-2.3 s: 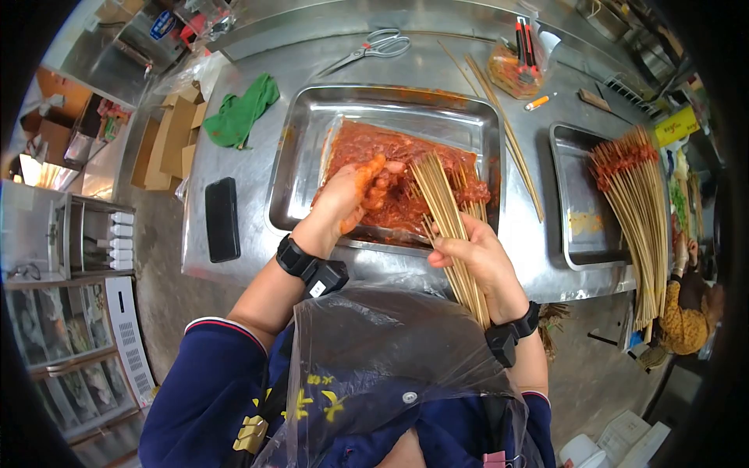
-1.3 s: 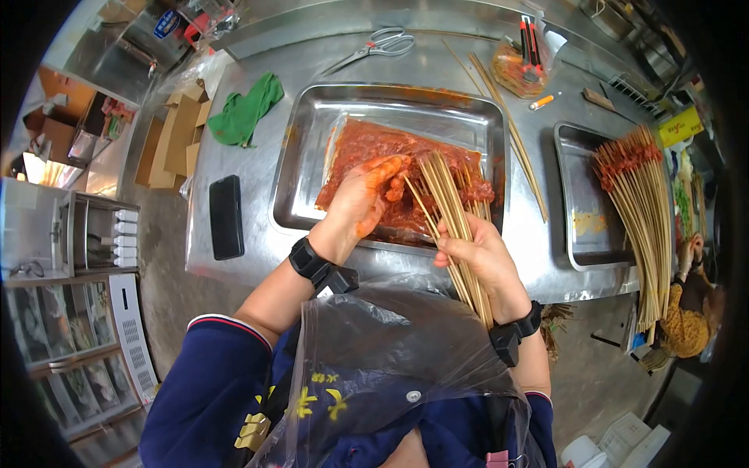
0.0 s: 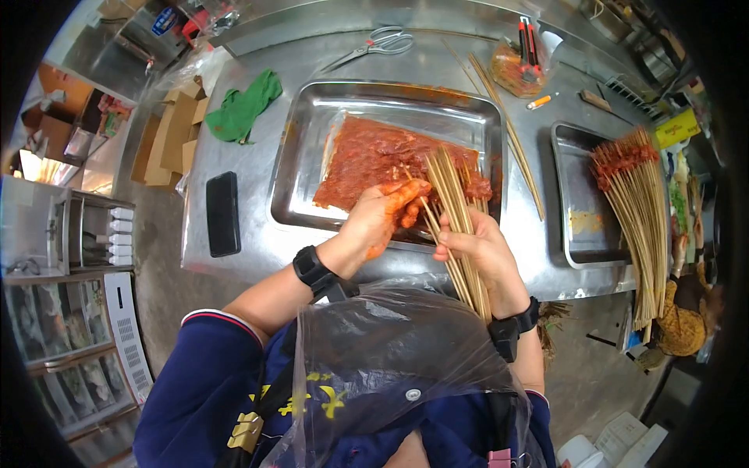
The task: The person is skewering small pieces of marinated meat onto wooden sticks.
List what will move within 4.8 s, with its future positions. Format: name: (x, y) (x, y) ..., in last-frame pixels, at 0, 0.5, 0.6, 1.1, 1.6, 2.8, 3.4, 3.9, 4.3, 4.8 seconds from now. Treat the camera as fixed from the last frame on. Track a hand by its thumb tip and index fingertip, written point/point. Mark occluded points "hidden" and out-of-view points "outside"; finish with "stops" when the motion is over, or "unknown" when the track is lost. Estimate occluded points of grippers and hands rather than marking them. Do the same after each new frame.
left hand: (411, 184)/(424, 186) (395, 166)/(412, 166) (401, 170)/(416, 167) (403, 171)/(415, 176) (396, 167)/(408, 168) (391, 158)/(408, 161) (414, 187)/(426, 191) (424, 187)/(427, 192) (363, 173)/(367, 166) (370, 191)/(369, 189)
right hand: (442, 233)/(444, 223) (439, 237)/(442, 224) (441, 236)/(443, 223) (440, 235)/(443, 223) (438, 236)/(442, 225) (440, 236)/(443, 223) (441, 237)/(444, 222) (451, 232)/(444, 220) (465, 230)/(453, 215) (451, 233)/(447, 219)

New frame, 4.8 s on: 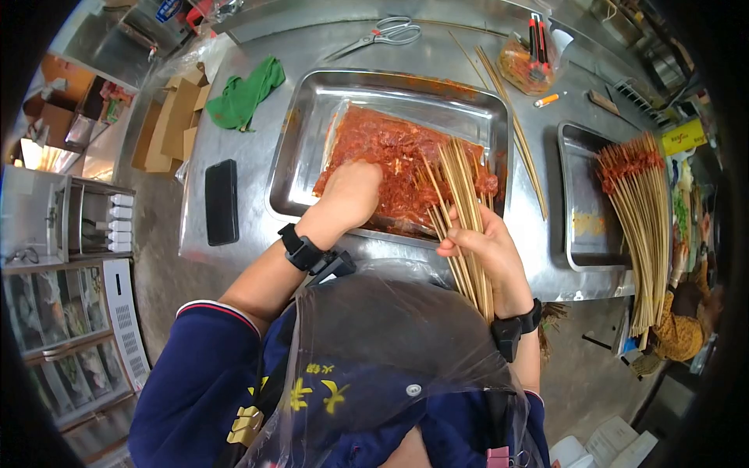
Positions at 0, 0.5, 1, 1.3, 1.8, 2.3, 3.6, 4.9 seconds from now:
small piece of marinated meat: hidden (390, 157) (411, 173) (420, 191) hidden hidden hidden hidden
left hand: (371, 183)/(370, 181) (380, 139)/(401, 153) (406, 167)/(416, 174) (417, 182)/(421, 189) (370, 175)/(371, 172) (368, 193)/(369, 186) (385, 146)/(402, 154) (376, 181)/(377, 178)
right hand: (453, 230)/(449, 215) (437, 236)/(439, 220) (440, 236)/(442, 220) (444, 232)/(446, 213) (464, 226)/(450, 210) (454, 226)/(447, 206) (433, 235)/(436, 223) (460, 220)/(447, 205)

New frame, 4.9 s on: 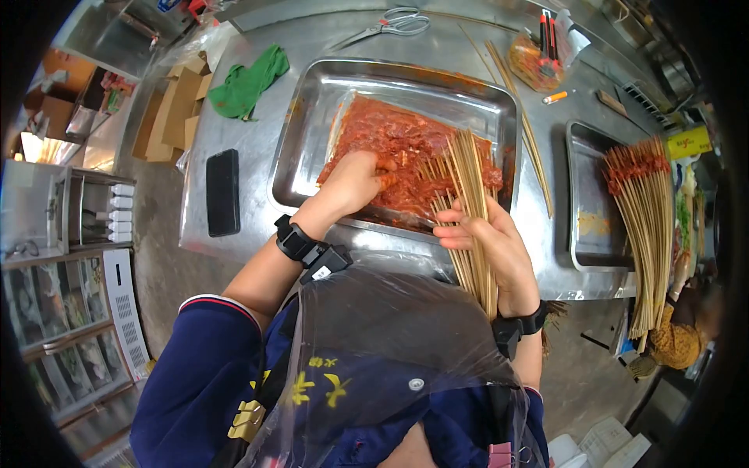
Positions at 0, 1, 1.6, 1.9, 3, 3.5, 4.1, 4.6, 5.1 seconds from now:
small piece of marinated meat: hidden (398, 156) (407, 151) (413, 159) hidden hidden hidden hidden hidden
small piece of marinated meat: hidden hidden hidden hidden (385, 161) (396, 161) (406, 153) (432, 185) hidden
left hand: (382, 173)/(383, 170) (399, 153)/(403, 158) (403, 141)/(414, 156) (404, 151)/(417, 158) (384, 167)/(387, 158) (394, 166)/(398, 165) (393, 138)/(407, 147) (432, 171)/(435, 182) (426, 164)/(429, 170)
right hand: (468, 216)/(455, 200) (448, 224)/(447, 212) (445, 228)/(444, 216) (443, 225)/(443, 215) (464, 219)/(449, 206) (446, 227)/(442, 214) (442, 230)/(443, 219) (452, 230)/(457, 218) (467, 225)/(455, 210)

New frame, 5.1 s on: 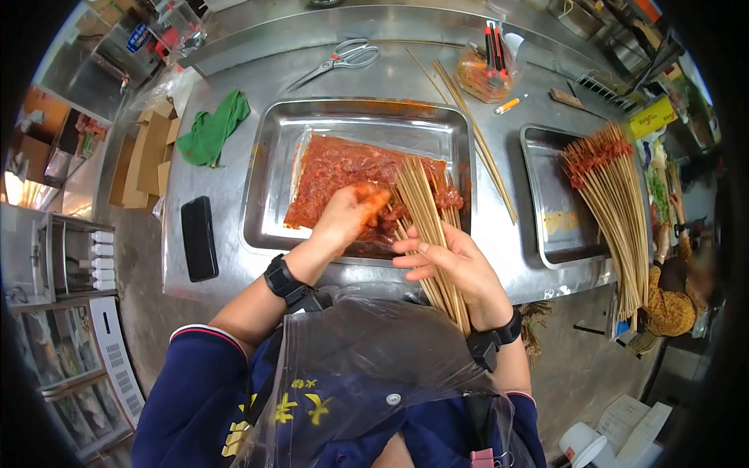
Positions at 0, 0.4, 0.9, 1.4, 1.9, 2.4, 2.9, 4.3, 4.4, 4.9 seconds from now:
bunch of wooden skewers: (433, 238) (428, 238) (423, 238) (420, 241) (426, 241) (426, 243) (428, 241) (417, 244) stops
small piece of marinated meat: hidden hidden (357, 193) (361, 182) (376, 200) (387, 218) hidden hidden hidden hidden
left hand: (381, 194)/(385, 199) (338, 223)/(340, 217) (354, 195)/(358, 203) (351, 174)/(367, 183) (365, 195)/(379, 201) (386, 206)/(389, 213) (320, 198)/(324, 190) (340, 174)/(357, 180) (340, 173)/(358, 178) (347, 178)/(359, 178)
right hand: (424, 247)/(411, 234) (423, 251)/(413, 235) (408, 259)/(407, 245) (403, 263)/(406, 250) (405, 259)/(409, 247) (415, 254)/(411, 244) (420, 247)/(408, 231) (401, 257)/(398, 247) stops

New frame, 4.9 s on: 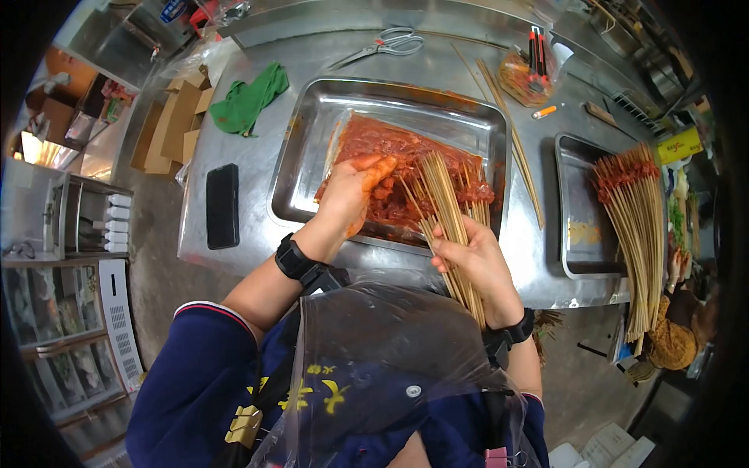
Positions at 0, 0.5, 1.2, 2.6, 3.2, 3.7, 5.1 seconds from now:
small piece of marinated meat: (397, 165) (402, 176) (420, 202) hidden hidden hidden hidden
small piece of marinated meat: hidden hidden hidden hidden hidden (381, 161) (408, 166)
left hand: (390, 158)/(401, 160) (388, 167)/(399, 168) (416, 196)/(423, 201) (361, 182)/(363, 175) (360, 181)/(361, 178) (391, 165)/(393, 167) (396, 159)/(408, 165)
right hand: (435, 243)/(436, 234) (438, 242)/(438, 233) (439, 243)/(442, 235) (449, 235)/(443, 226) (449, 235)/(444, 227) (441, 241)/(439, 232) (438, 243)/(440, 234)

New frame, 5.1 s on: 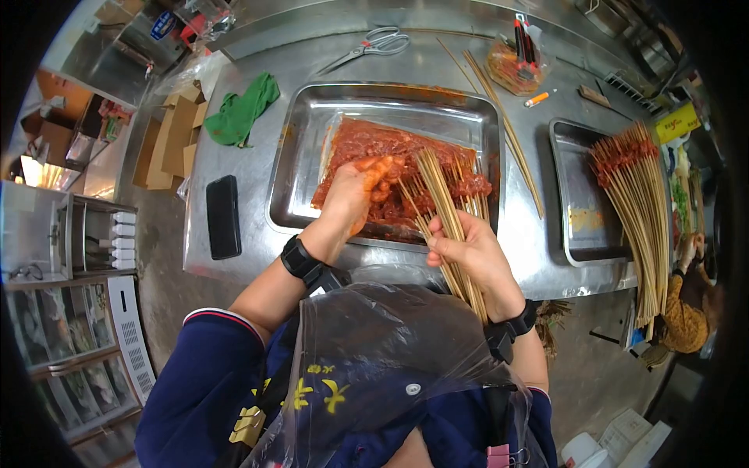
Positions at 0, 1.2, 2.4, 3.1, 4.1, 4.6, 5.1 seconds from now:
small piece of marinated meat: (398, 165) (417, 200) hidden hidden hidden hidden hidden
small piece of marinated meat: hidden hidden hidden (385, 168) (393, 157) (401, 164) (412, 195)
left hand: (386, 158)/(398, 164) (417, 189)/(424, 193) (378, 180)/(378, 180) (383, 155)/(393, 164) (382, 146)/(397, 157) (392, 158)/(400, 161) (410, 187)/(416, 191)
right hand: (432, 239)/(434, 230) (442, 234)/(444, 224) (447, 227)/(443, 223) (440, 227)/(430, 214) (436, 232)/(431, 217) stops

